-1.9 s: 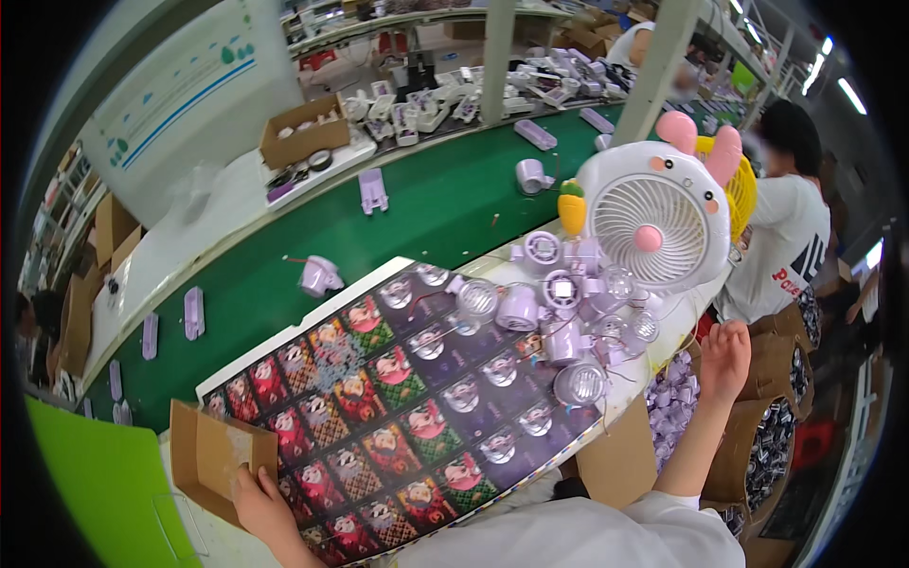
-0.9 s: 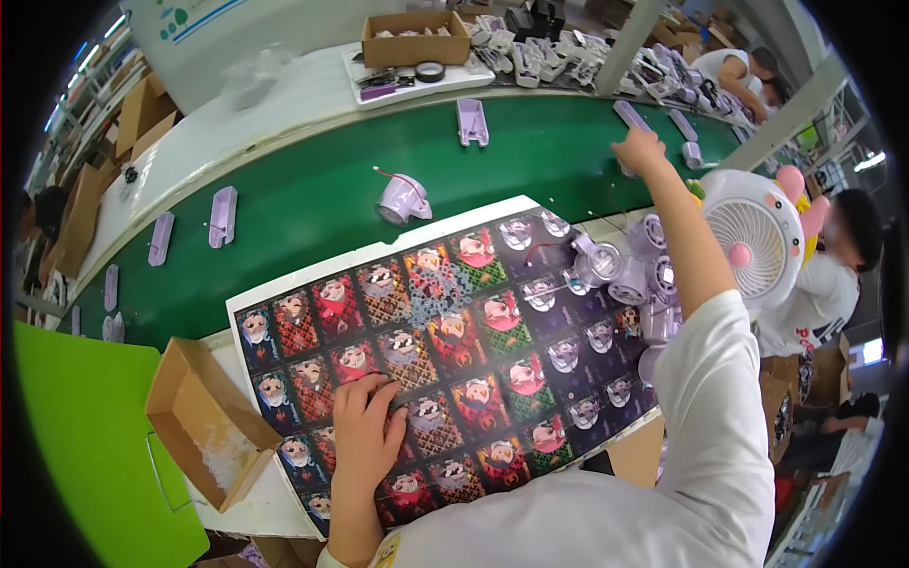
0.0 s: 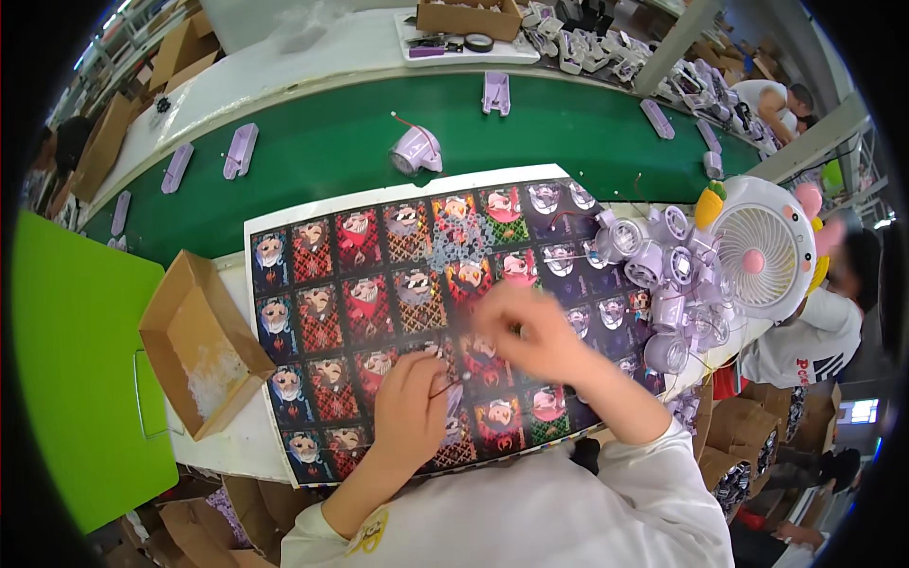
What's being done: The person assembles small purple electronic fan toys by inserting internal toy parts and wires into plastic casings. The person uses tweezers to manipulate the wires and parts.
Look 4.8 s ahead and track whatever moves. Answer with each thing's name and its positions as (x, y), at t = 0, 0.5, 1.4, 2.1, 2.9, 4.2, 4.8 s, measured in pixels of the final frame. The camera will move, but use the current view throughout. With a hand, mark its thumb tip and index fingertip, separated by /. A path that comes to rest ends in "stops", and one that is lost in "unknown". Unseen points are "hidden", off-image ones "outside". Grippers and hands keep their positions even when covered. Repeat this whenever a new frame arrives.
purple fan head with wires: (449, 412) hidden hidden (493, 380) (489, 373) (495, 371) (478, 373)
thin metal tool with blue handle: (574, 258) (574, 258) (574, 258) (574, 258) (504, 357) (531, 267) (578, 299)
left hand: (441, 382)/(442, 366) (482, 388)/(484, 375) (488, 362)/(489, 344) (486, 363)/(499, 333) (479, 359)/(493, 326) (481, 351)/(492, 328) (431, 362)/(433, 341)
right hand: (490, 338)/(486, 327) (479, 278)/(475, 268) (543, 337)/(539, 336) (512, 366)/(497, 352) (504, 370)/(506, 361) (546, 287)/(548, 280) (515, 333)/(494, 314)

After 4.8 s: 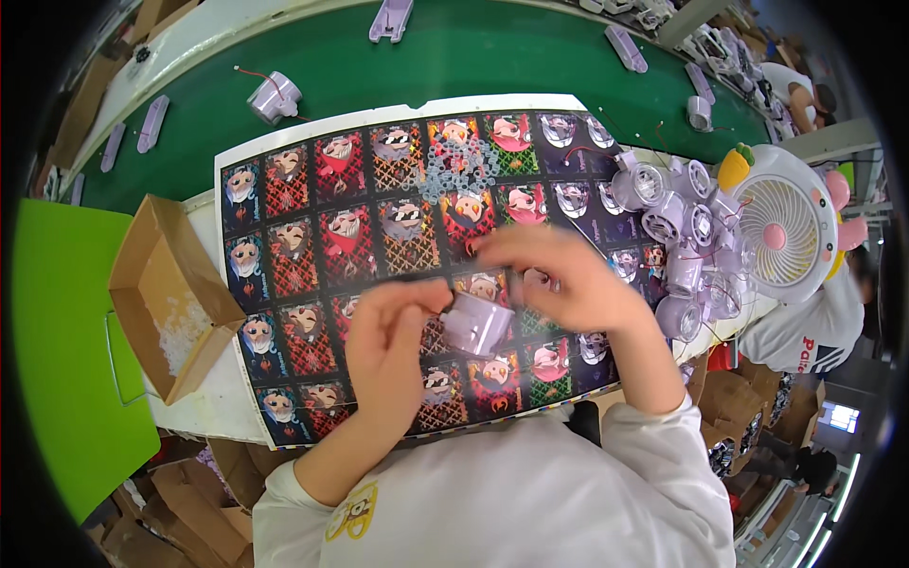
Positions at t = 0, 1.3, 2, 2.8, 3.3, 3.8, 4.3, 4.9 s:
purple fan head with wires: (477, 325) (457, 301) (479, 320) (488, 322) (490, 324) (503, 338) (491, 308) (467, 48)
purple fan head with wires: (699, 112) (699, 112) (699, 112) (699, 112) (699, 112) (699, 112) (699, 112) (624, 182)
thin metal tool with blue handle: (596, 248) (596, 248) (596, 248) (511, 321) (501, 302) (556, 257) (606, 213) (606, 213)
left hand: (421, 309)/(425, 285) (508, 343)/(522, 317) (478, 309)/(493, 277) (480, 311)/(498, 277) (482, 303)/(492, 269) (478, 301)/(491, 271) (455, 297)/(459, 247) (442, 275)/(453, 254)
right hand: (520, 280)/(498, 255) (541, 339)/(540, 320) (502, 308)/(491, 293) (525, 327)/(530, 318) (511, 322)/(507, 297) (530, 290)/(522, 284) (484, 347)/(491, 272) (617, 86)/(637, 72)

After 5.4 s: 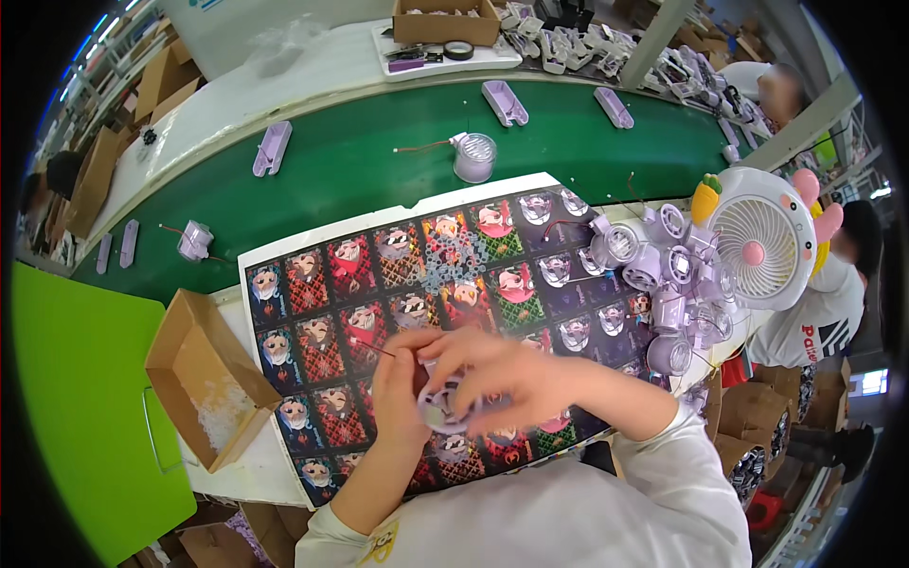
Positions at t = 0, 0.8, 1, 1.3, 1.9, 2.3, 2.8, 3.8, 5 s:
purple fan head with wires: (447, 402) (467, 374) (468, 374) (475, 385) (487, 403) (491, 397) (487, 393) (482, 397) hidden
thin metal tool with blue handle: (598, 277) (598, 277) (598, 277) (598, 277) (598, 277) (572, 282) (498, 377) (509, 337) hidden
left hand: (398, 348)/(433, 332) (496, 402)/(494, 382) (499, 400)/(500, 378) (504, 408)/(509, 387) (491, 380)/(498, 346) (482, 377)/(500, 344) (483, 374)/(493, 342) (487, 374)/(492, 349) (497, 394)/(499, 380)
right hand: (466, 397)/(459, 382) (512, 403)/(515, 398) (521, 397)/(523, 389) (528, 395)/(522, 388) (505, 374)/(495, 364) (581, 282)/(579, 275) (514, 386)/(512, 372) (549, 343)/(526, 333) (483, 302)/(488, 296)

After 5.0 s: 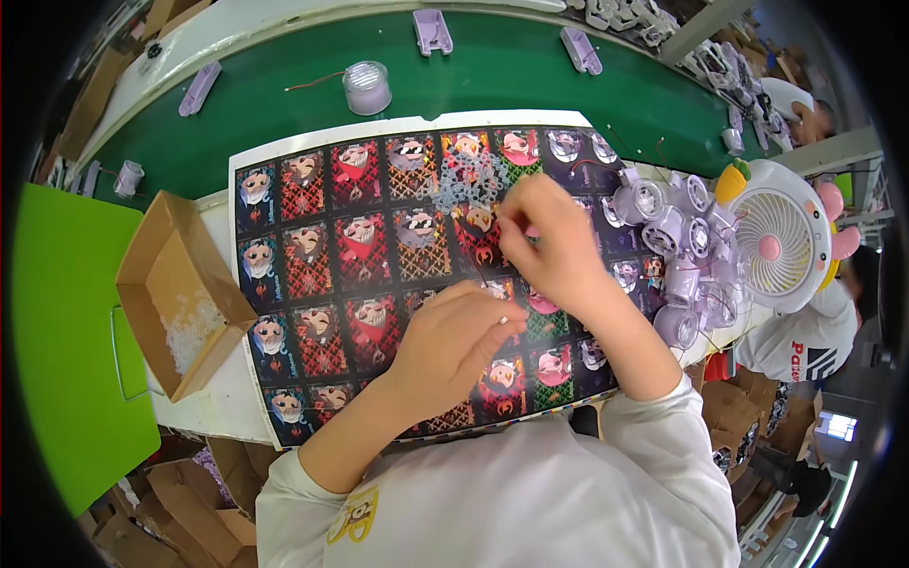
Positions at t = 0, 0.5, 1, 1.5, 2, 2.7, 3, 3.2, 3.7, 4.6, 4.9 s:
purple fan head with wires: hidden hidden (499, 306) (497, 332) (498, 318) (493, 319) (493, 330) (491, 328) (481, 320) (436, 84) (436, 84)
purple fan head with wires: (731, 139) (731, 139) (731, 139) (731, 139) (731, 139) (731, 139) (731, 139) (731, 139) (731, 139) (731, 139) (696, 119)
thin metal tool with blue handle: hidden (575, 261) (575, 261) (575, 261) (524, 304) (508, 297) (535, 268) (551, 252) (581, 219) (610, 244) (610, 244)
left hand: (509, 331)/(513, 315) (511, 324)/(519, 303) (490, 310)/(500, 277) (484, 307)/(502, 270) (480, 307)/(502, 271) (483, 301)/(498, 271) (481, 308)/(492, 281) (481, 308)/(491, 289) (465, 299)/(482, 274) (429, 289)/(440, 279) (435, 289)/(444, 283)
right hand: (503, 228)/(511, 221) (545, 323)/(548, 306) (552, 283)/(545, 275) (510, 306)/(499, 295) (534, 317)/(539, 309) (517, 319)/(511, 292) (516, 307)/(507, 293) (522, 293)/(515, 287) (582, 247)/(583, 235) (638, 69)/(658, 65) (688, 128)/(698, 127)

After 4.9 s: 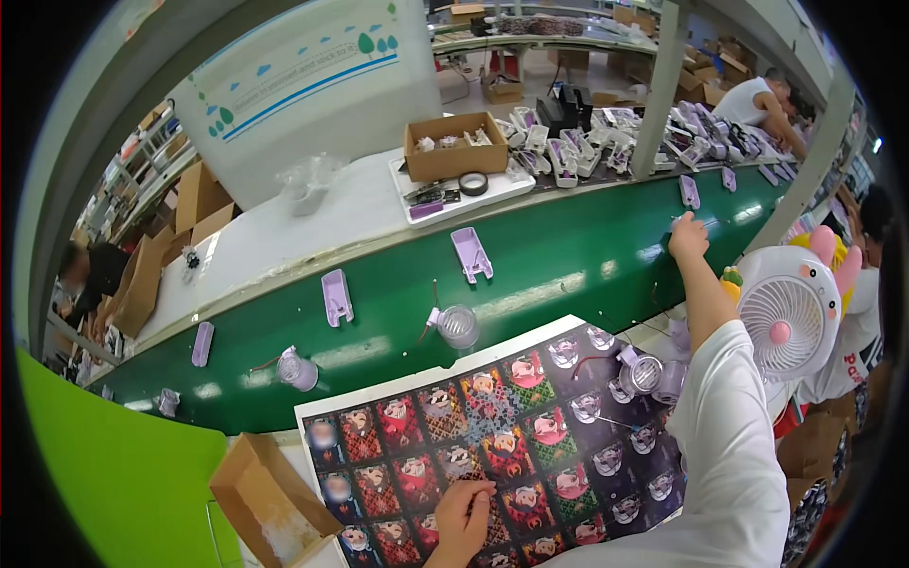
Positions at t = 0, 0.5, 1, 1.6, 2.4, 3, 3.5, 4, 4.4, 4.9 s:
purple fan head with wires: (679, 227) (533, 424) (486, 523) (489, 514) (511, 499) (533, 516) (534, 525) (533, 517) stops
thin metal tool with blue handle: (623, 425) (623, 425) (623, 425) (623, 425) (623, 425) (623, 425) (623, 425) (579, 469) (533, 508) (533, 499)
left hand: (481, 492)/(488, 485) (466, 494)/(489, 469) (488, 518)/(483, 499) (489, 535)/(502, 524) (528, 531)/(532, 515) (516, 506)/(519, 488) (521, 506)/(534, 482) stops
right hand: (679, 229)/(687, 220) (554, 429)/(550, 350) (538, 444)/(529, 437) (514, 420)/(519, 415) (548, 532)/(545, 526) (573, 476)/(564, 481) (542, 501)/(532, 496) (579, 470)/(582, 465) (549, 512)/(542, 503) (558, 499)/(544, 493)

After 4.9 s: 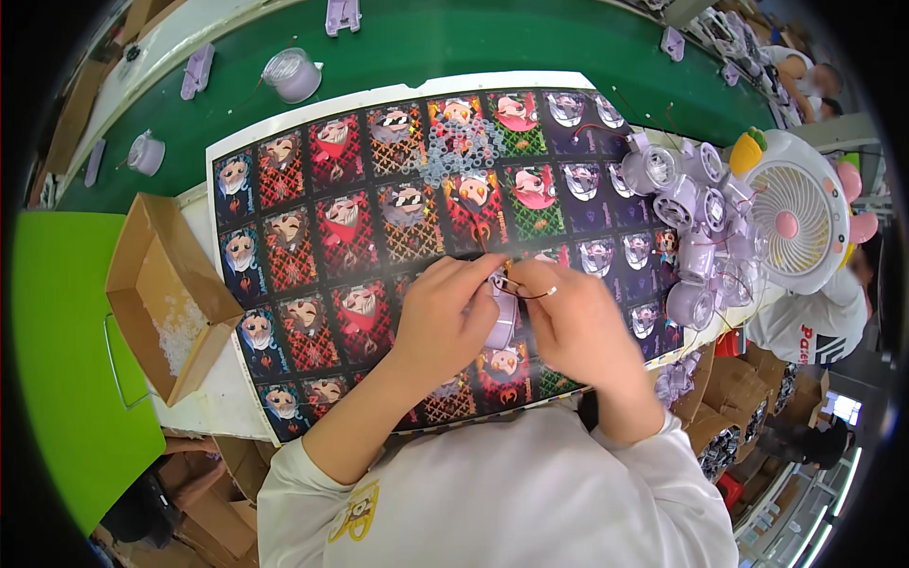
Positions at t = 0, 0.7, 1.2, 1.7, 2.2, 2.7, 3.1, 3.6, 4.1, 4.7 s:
purple fan head with wires: (498, 314) (494, 318) (471, 307) (442, 282) (451, 283) (453, 285) (474, 293) (496, 301) (500, 298) (494, 303)
thin metal tool with blue handle: (508, 281) (535, 248) (571, 170) (571, 170) (571, 170) (571, 170) (571, 170) (571, 170) (570, 170) (507, 294)
left hand: (477, 288)/(499, 257) (481, 292)/(498, 269) (438, 281)/(446, 239) (471, 321)/(492, 333) (494, 345)/(511, 310) (506, 336)/(518, 300) (506, 318)/(522, 293) (493, 291)/(502, 251) (488, 298)/(507, 254) (486, 289)/(499, 249)
right hand: (534, 297)/(517, 282) (576, 278)/(559, 270) (489, 334)/(466, 282) (489, 185)/(495, 176) (521, 361)/(523, 344) (539, 340)/(542, 318) (552, 322)/(554, 312) (523, 281)/(517, 258) (540, 214)/(533, 203) (521, 308)/(515, 294)

